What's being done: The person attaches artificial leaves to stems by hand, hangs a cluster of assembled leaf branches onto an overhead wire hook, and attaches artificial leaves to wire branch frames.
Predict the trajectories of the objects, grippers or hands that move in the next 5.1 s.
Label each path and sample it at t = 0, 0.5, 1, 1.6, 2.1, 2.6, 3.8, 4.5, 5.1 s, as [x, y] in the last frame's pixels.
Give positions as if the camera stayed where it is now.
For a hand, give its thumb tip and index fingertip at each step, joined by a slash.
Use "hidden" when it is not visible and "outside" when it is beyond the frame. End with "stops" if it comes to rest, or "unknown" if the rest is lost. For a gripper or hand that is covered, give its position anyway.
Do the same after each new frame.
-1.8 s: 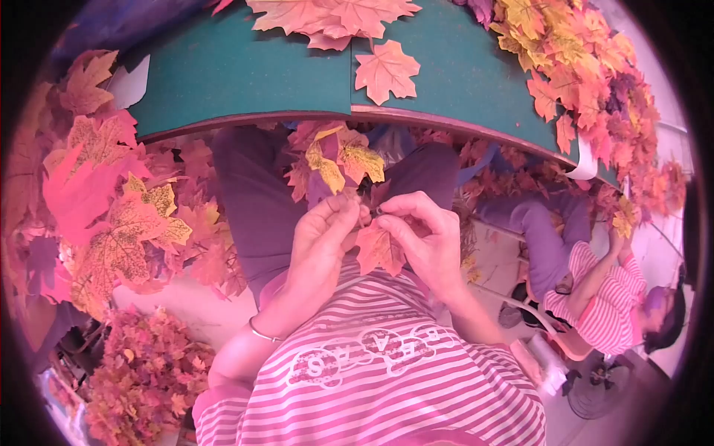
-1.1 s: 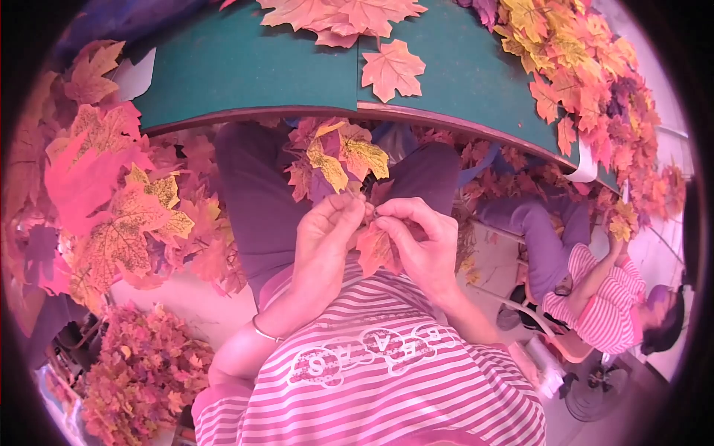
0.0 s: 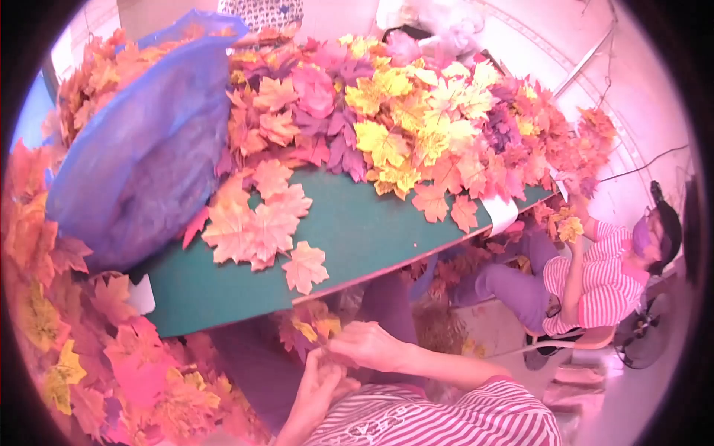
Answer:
pink and purple leaf sprig: [329, 103] [331, 94] [331, 70] [330, 129] [327, 155] [334, 189] [345, 182] [334, 182] [341, 306]
purple maple leaf: hidden hidden hidden hidden hidden hidden [384, 202] [376, 194] [361, 210]
left hand: [337, 367]/[336, 355] [318, 366]/[316, 352] [309, 364]/[305, 356] [316, 364]/[318, 360] [316, 372]/[316, 370] [321, 364]/[321, 362] [321, 373]/[322, 366] [321, 371]/[324, 365] [320, 364]/[318, 360]
right hand: [343, 357]/[341, 351] [348, 92]/[348, 91] [353, 62]/[357, 64] [349, 126]/[355, 127] [348, 146]/[354, 144] [350, 196]/[354, 191] [363, 177]/[367, 177] [356, 177]/[355, 177] [338, 352]/[335, 349]

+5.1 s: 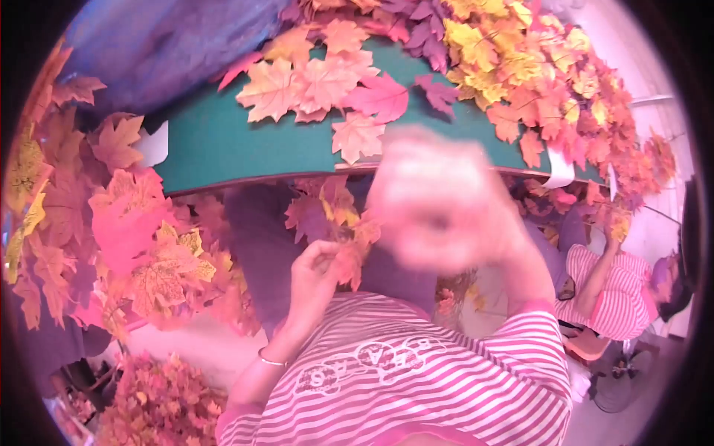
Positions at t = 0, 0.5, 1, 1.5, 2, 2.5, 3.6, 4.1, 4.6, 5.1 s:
artificial maple leaf garland branch: [332, 217] [349, 216] [345, 213] [342, 215] [340, 215] [340, 218] [315, 228] [339, 218] [332, 219] [329, 220]
pink and purple leaf sprig: [401, 188] [373, 324] [376, 279] [371, 277] [369, 275] [371, 278] [349, 253] [377, 237] [366, 236] [361, 235]
peach maple leaf sprig: [268, 89] [268, 89] [268, 89] [268, 89] [268, 89] [268, 89] [301, 79] [382, 308] [388, 295] [383, 291]
left hand: [340, 255]/[339, 250] [360, 256]/[358, 253] [341, 249]/[352, 247] [342, 248]/[351, 246] [339, 245]/[349, 244] [345, 250]/[351, 243] [318, 261]/[328, 253] [350, 257]/[348, 233] [355, 256]/[331, 228] [354, 254]/[326, 229]
right hand: [398, 226]/[399, 218] [350, 314]/[353, 305] [367, 259]/[367, 251] [364, 251]/[363, 246] [364, 251]/[363, 247] [365, 253]/[364, 248] [331, 47]/[337, 49] [363, 286]/[363, 282] [372, 274]/[374, 265] [366, 272]/[369, 267]

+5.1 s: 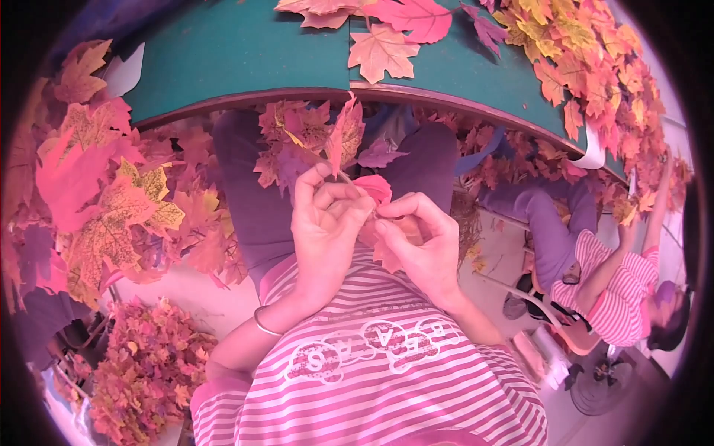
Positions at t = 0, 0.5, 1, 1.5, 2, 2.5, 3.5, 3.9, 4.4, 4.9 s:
artificial maple leaf garland branch: [337, 154] [343, 157] [367, 170] [397, 177] [400, 167] [386, 159] [358, 148] [375, 151] [389, 172] [356, 158]
pink and purple leaf sprig: [377, 176] [401, 168] [389, 172] hidden hidden hidden hidden hidden hidden hidden
peach maple leaf sprig: [393, 248] [391, 233] [399, 216] hidden hidden hidden hidden hidden hidden hidden
orange maple leaf sprig: [572, 116] [572, 116] [572, 116] [572, 116] [566, 104] [483, 213] [387, 245] [392, 249] hidden hidden
yellow-orange maple leaf sprig: hidden hidden hidden hidden hidden hidden hidden hidden [632, 59] [594, 129]
left hand: [367, 200]/[333, 165] [373, 209]/[368, 193] [350, 208]/[359, 199] [356, 216]/[362, 209] [378, 206]/[383, 202] [385, 202]/[389, 200] [374, 196]/[375, 185] [383, 213]/[384, 209] [374, 195]/[374, 181] [345, 183]/[339, 158]
right hand: [379, 226]/[384, 219] [382, 204]/[384, 203] [411, 179]/[412, 173] [444, 163]/[450, 149] [580, 95]/[582, 95] [511, 220]/[518, 215] [397, 215]/[397, 200] [412, 229]/[409, 215] [623, 62]/[625, 53] unknown

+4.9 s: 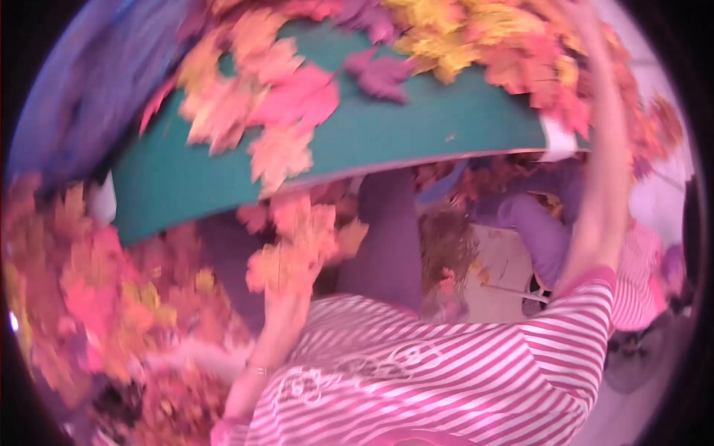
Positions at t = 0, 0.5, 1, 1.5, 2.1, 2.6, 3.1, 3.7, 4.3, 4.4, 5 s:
artificial maple leaf garland branch: [299, 240] [292, 250] [276, 261] [270, 261] [272, 260] [276, 261] [296, 248] [269, 265] [264, 261] [267, 260] [242, 249]
yellow-orange maple leaf sprig: [519, 150] [353, 359] [328, 319] [324, 317] [323, 314] [327, 315] [337, 306] [265, 246] hidden hidden hidden
left hand: [293, 266]/[286, 242] [288, 277]/[295, 257] [278, 286]/[286, 267] [274, 287]/[280, 270] [277, 288]/[281, 269] [283, 292]/[286, 270] [303, 282]/[307, 264] [230, 272]/[240, 267] [238, 260]/[246, 256] [239, 259]/[243, 253] [215, 264]/[218, 262]
right hand: outside [312, 339]/[307, 327] [307, 293]/[304, 277] [310, 286]/[306, 275] [311, 283]/[308, 272] [315, 283]/[314, 274] [319, 276]/[315, 260] [305, 255]/[290, 247] [314, 282]/[310, 266] [317, 277]/[304, 260] [303, 303]/[282, 288]

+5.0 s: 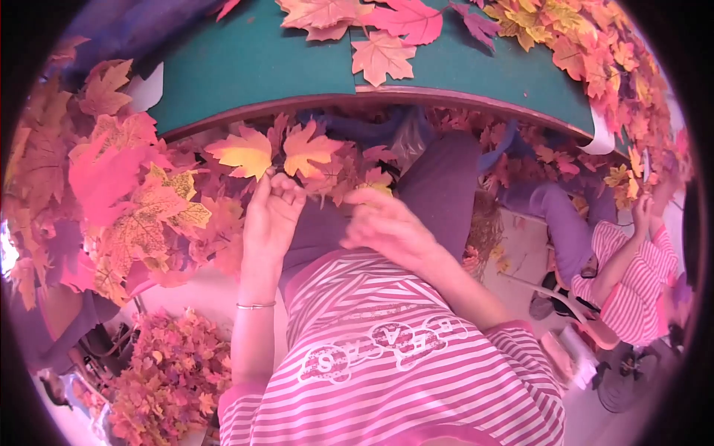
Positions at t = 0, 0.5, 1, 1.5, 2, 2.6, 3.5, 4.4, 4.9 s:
artificial maple leaf garland branch: [301, 162] [307, 155] [341, 164] [351, 156] [355, 186] [349, 165] [355, 183] [367, 188] [357, 187]
orange veined maple leaf sprig: hidden hidden hidden hidden outside hidden [393, 240] [409, 236] [407, 221]
left hand: [265, 175]/[270, 172] [241, 145]/[251, 145] [249, 145]/[254, 143] [359, 176]/[367, 183] [348, 200]/[357, 204] [352, 188]/[359, 192] [359, 219]/[363, 211] [385, 243]/[383, 209] [376, 232]/[380, 216]
right hand: [376, 218]/[349, 203] [375, 195]/[373, 192] [493, 202]/[473, 185] [495, 223]/[492, 216] outside unknown

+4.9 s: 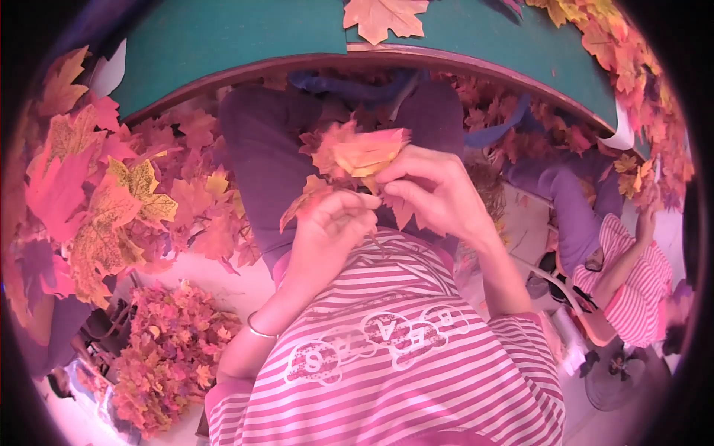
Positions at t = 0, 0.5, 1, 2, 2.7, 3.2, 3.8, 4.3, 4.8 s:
artificial maple leaf garland branch: [348, 165] [333, 160] [334, 158] [378, 122] [366, 131] [366, 118] [365, 127] [355, 124] [351, 127]
orange veined maple leaf sprig: [406, 210] [391, 234] [391, 229] hidden hidden hidden hidden hidden hidden
purple and pink leaf sprig: hidden hidden hidden hidden hidden [449, 121] [431, 223] [422, 231] [417, 229]
left hand: [369, 217]/[374, 198] [353, 189]/[357, 188] [368, 195]/[365, 196] [385, 205]/[395, 183] [372, 184]/[376, 183] [388, 180]/[389, 176] [385, 183]/[393, 179] [379, 176]/[386, 172] [385, 187]/[387, 184]
right hand: [391, 189]/[387, 178] [380, 213]/[380, 200] [380, 208]/[382, 200] [436, 122]/[436, 107] unknown

